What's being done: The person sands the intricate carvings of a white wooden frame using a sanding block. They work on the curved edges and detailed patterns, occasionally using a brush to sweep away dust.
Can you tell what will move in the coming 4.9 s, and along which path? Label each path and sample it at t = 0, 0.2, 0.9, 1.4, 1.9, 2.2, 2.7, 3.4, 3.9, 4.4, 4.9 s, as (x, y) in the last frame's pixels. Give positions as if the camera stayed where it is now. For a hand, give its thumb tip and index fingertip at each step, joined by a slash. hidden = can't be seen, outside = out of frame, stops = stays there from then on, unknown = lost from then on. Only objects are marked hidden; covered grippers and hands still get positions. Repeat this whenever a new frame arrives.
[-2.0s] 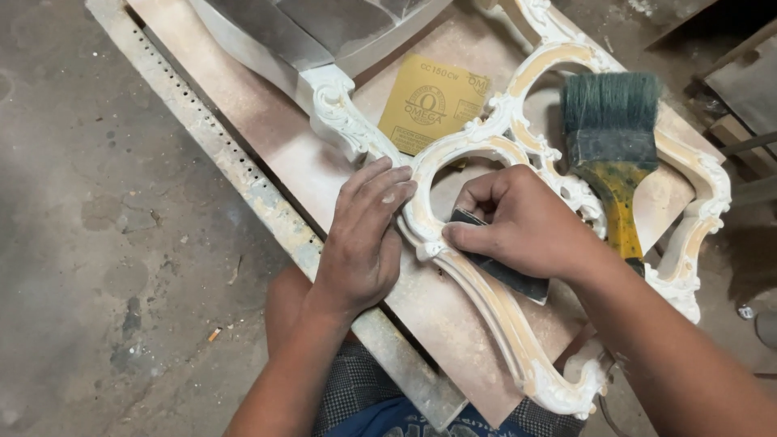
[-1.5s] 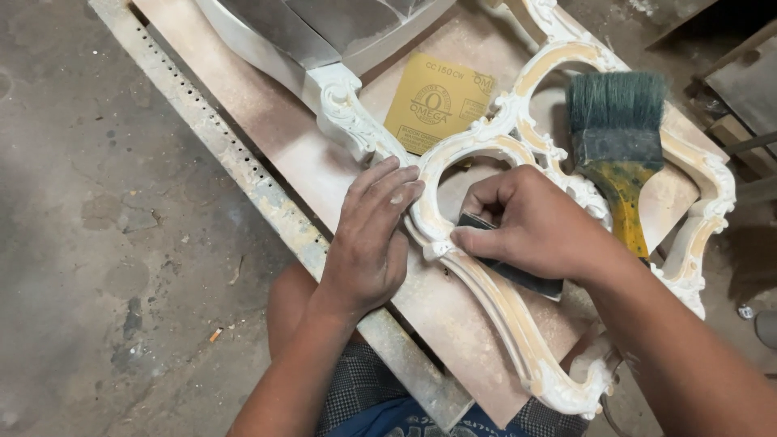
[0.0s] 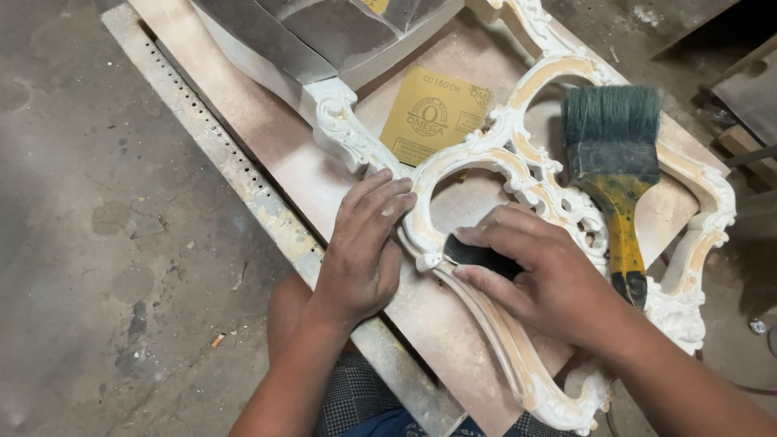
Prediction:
folded black sandpaper block: (482, 256) (479, 253) (505, 270) (485, 261) (543, 295) (513, 289) (481, 262) (493, 275) (485, 254) (541, 299) (494, 269)
right hand: (458, 278)/(452, 239) (456, 275)/(449, 239) (477, 289)/(475, 252) (460, 280)/(463, 248) (508, 315)/(511, 267) (483, 298)/(489, 263) (460, 277)/(459, 246) (475, 279)/(483, 268) (468, 273)/(455, 238) (507, 308)/(504, 271) (472, 284)/(472, 249)

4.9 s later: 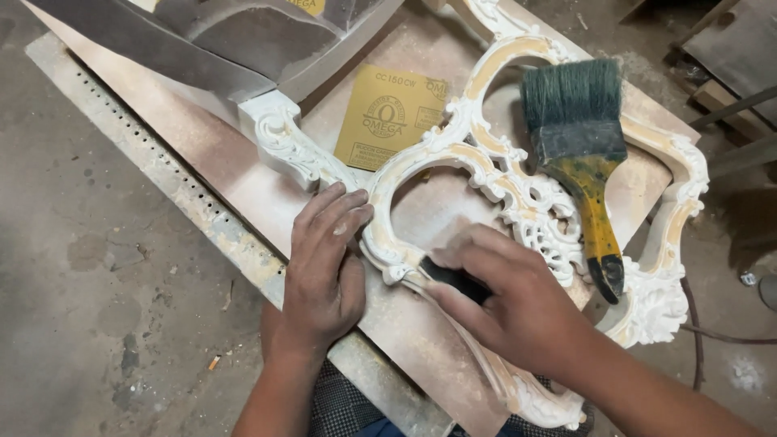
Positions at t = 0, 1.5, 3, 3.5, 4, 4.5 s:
folded black sandpaper block: (455, 278) (442, 269) (511, 343) (486, 314) (496, 324) (516, 352)
left hand: (346, 246)/(369, 212) (345, 250)/(373, 214) (334, 293)/(344, 248) (328, 294)/(344, 246) (327, 294)/(343, 251) (328, 292)/(344, 254)
right hand: (434, 296)/(431, 259) (425, 287)/(414, 257) (480, 346)/(481, 321) (465, 332)/(470, 300) (468, 334)/(470, 306) (487, 351)/(489, 321)

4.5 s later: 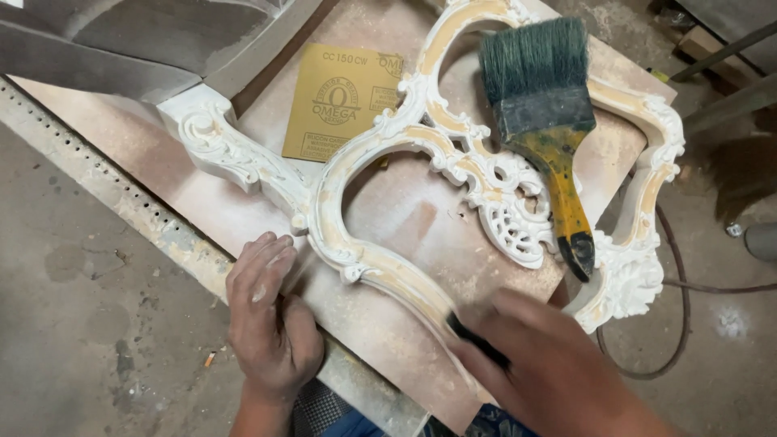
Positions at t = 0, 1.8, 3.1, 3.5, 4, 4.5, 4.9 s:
folded black sandpaper block: (478, 341) (671, 301) outside (511, 368) (499, 363) (468, 336) (475, 334)
left hand: (280, 296)/(290, 256) (398, 324)/(396, 268) (477, 434)/(486, 399) (433, 364)/(412, 344) (393, 329)/(395, 315) (395, 325)/(394, 322) (398, 326)/(404, 311)
right hand: (449, 343)/(451, 311) (718, 351)/(714, 286) (481, 389)/outside (488, 373)/(486, 362) (477, 358)/(477, 341) (442, 339)/(452, 315) (450, 343)/(451, 312)

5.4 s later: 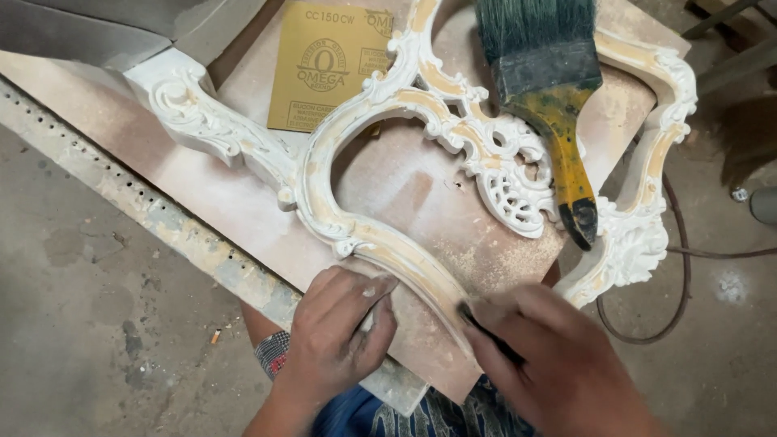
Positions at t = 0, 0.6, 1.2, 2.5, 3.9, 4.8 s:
folded black sandpaper block: (490, 334) (466, 302) (449, 277) (423, 259) (518, 329) (538, 328)
left hand: (387, 298)/(391, 279) (390, 297)/(395, 286) (386, 301)/(391, 289) (391, 310)/(392, 262) (541, 354)/(525, 322) (419, 322)/(414, 318)
right hand: (470, 335)/(467, 314) (439, 307)/(438, 284) (421, 289)/(415, 265) (407, 270)/(410, 267) (591, 311)/(564, 239) (507, 336)/(499, 330)

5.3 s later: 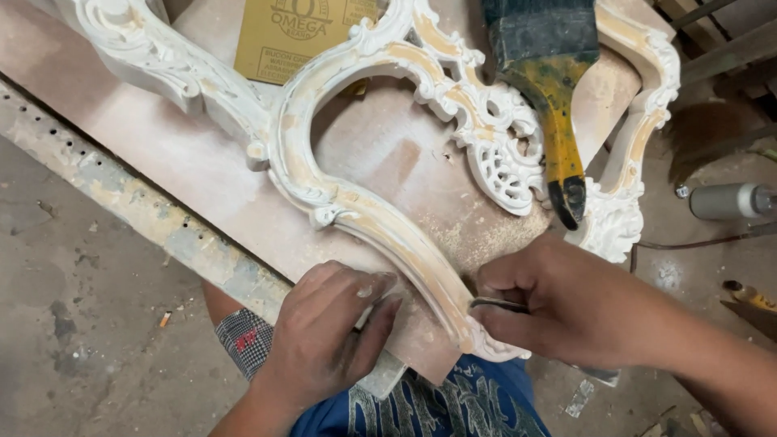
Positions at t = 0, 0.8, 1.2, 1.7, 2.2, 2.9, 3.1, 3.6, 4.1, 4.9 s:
folded black sandpaper block: (507, 307) (488, 293) (510, 308) (524, 320) (542, 334) (526, 335) (514, 322) (505, 309) (522, 317) (500, 289)
left hand: (397, 302)/(391, 287) (394, 292)/(391, 282) (393, 294)/(389, 283) (386, 294)/(387, 283) (386, 296)/(385, 283) (386, 297)/(386, 282) (385, 295)/(384, 282) (382, 294)/(384, 280) (384, 291)/(385, 279) (397, 287)/(396, 271)
right hand: (472, 315)/(534, 315) (460, 300)/(520, 301) (469, 311)/(529, 321) (477, 312)/(536, 336) (493, 317)/(538, 344) (479, 315)/(504, 338) (472, 306)/(502, 326) (461, 297)/(506, 318) (480, 316)/(494, 328) (468, 313)/(505, 314)

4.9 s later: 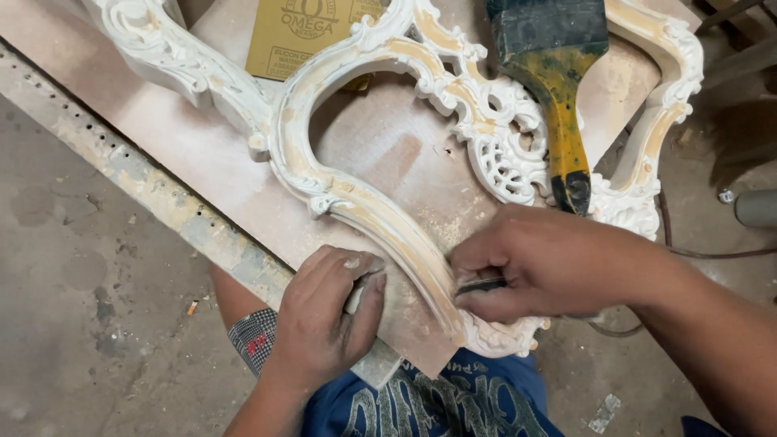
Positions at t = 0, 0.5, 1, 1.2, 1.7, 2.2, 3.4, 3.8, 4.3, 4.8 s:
folded black sandpaper block: (488, 285) (483, 287) (530, 298) (528, 299) (523, 305) (511, 311) (496, 285) (598, 220) (598, 223) hidden
left hand: (383, 278)/(383, 263) (395, 278)/(393, 268) (401, 283)/(395, 268) (397, 284)/(394, 269) (389, 284)/(388, 267) (379, 284)/(382, 266) (373, 281)/(380, 265) (439, 340)/(464, 301) (486, 305)/(500, 287) (563, 269)/(554, 252)
right hand: (455, 307)/(493, 310) (472, 297)/(513, 297) (475, 306)/(519, 295) (472, 304)/(510, 313) (454, 284)/(510, 271) (476, 311)/(523, 325) (447, 283)/(493, 302) (599, 177)/(603, 156) (641, 202)/(622, 213) (550, 275)/(543, 221)

